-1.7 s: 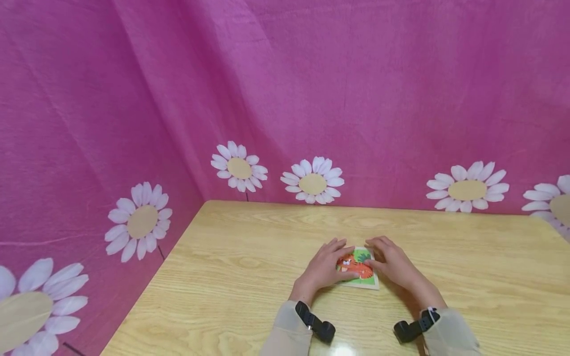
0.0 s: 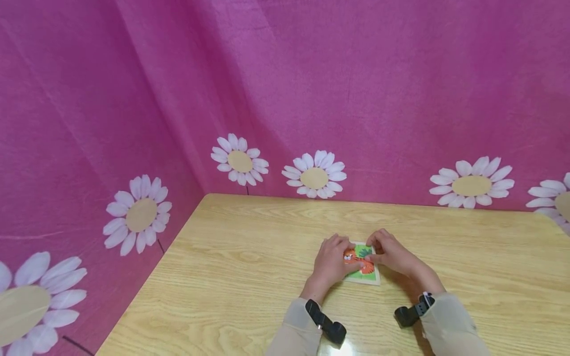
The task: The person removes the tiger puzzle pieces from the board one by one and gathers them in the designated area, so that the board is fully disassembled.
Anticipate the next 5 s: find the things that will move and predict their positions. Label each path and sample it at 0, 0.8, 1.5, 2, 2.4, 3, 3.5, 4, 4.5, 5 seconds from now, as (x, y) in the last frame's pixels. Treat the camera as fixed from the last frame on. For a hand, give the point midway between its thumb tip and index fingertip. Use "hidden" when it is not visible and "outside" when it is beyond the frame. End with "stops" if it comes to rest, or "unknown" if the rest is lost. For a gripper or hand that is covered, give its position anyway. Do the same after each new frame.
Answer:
green leaf puzzle piece: (364, 251) (365, 252) (364, 251) (364, 249) (365, 249) (366, 248) (368, 249) (372, 249) (376, 250) (381, 250)
right hand: (365, 248) (366, 248) (367, 246) (369, 244) (370, 243) (370, 242) (371, 242) (375, 242) (379, 243) (385, 244)

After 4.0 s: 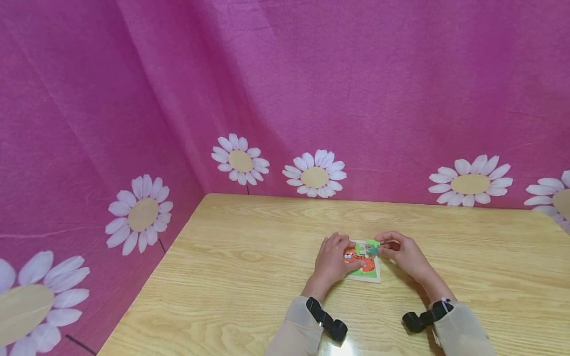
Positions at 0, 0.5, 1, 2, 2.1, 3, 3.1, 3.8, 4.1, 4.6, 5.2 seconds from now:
green leaf puzzle piece: (372, 247) (376, 248) (381, 249) (396, 250) stops
right hand: (375, 241) (379, 242) (385, 242) (398, 244) (399, 244) (401, 246) (401, 246) (399, 247) stops

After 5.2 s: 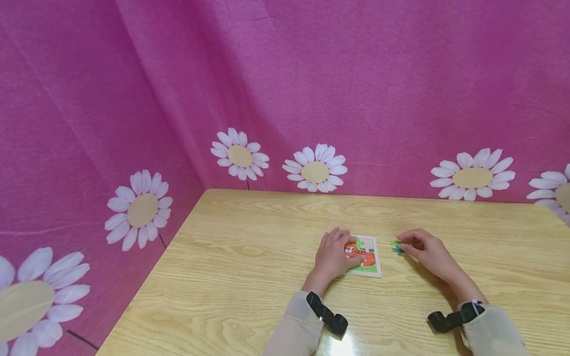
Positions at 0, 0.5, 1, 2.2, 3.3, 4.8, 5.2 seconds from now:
right hand: (397, 238) (385, 241) (374, 246) (371, 250) (373, 248) (377, 245) (383, 245)

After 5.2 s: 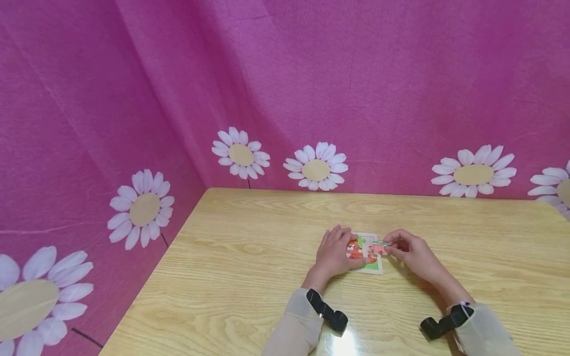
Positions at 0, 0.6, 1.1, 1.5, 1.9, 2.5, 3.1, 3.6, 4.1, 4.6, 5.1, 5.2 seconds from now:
orange tiger-back puzzle piece: (379, 248) (386, 248) (393, 247) (399, 248) (405, 247) (412, 246) (419, 247) stops
right hand: (384, 242) (391, 242) (398, 241) (405, 240) (409, 239) (415, 239) (423, 240) stops

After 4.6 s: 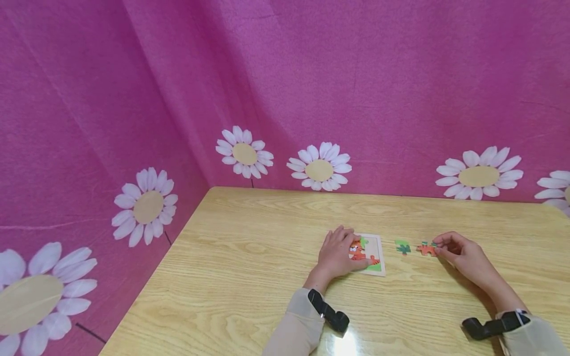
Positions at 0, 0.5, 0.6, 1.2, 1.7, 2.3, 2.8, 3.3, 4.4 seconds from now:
right hand: (431, 241) (430, 242) (430, 242) (428, 239) (413, 241) (393, 247) (378, 253) (373, 258) (374, 257)

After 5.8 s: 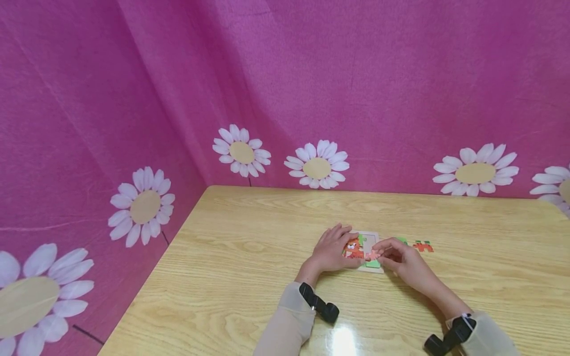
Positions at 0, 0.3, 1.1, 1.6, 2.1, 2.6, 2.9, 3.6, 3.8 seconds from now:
orange and green corner puzzle piece: (372, 258) (376, 258) (393, 256) (402, 255) (413, 253) (423, 253) (429, 252) (440, 251) (444, 251)
right hand: (376, 250) (379, 249) (393, 247) (403, 247) (414, 245) (424, 244) (430, 242) (441, 241) (444, 240)

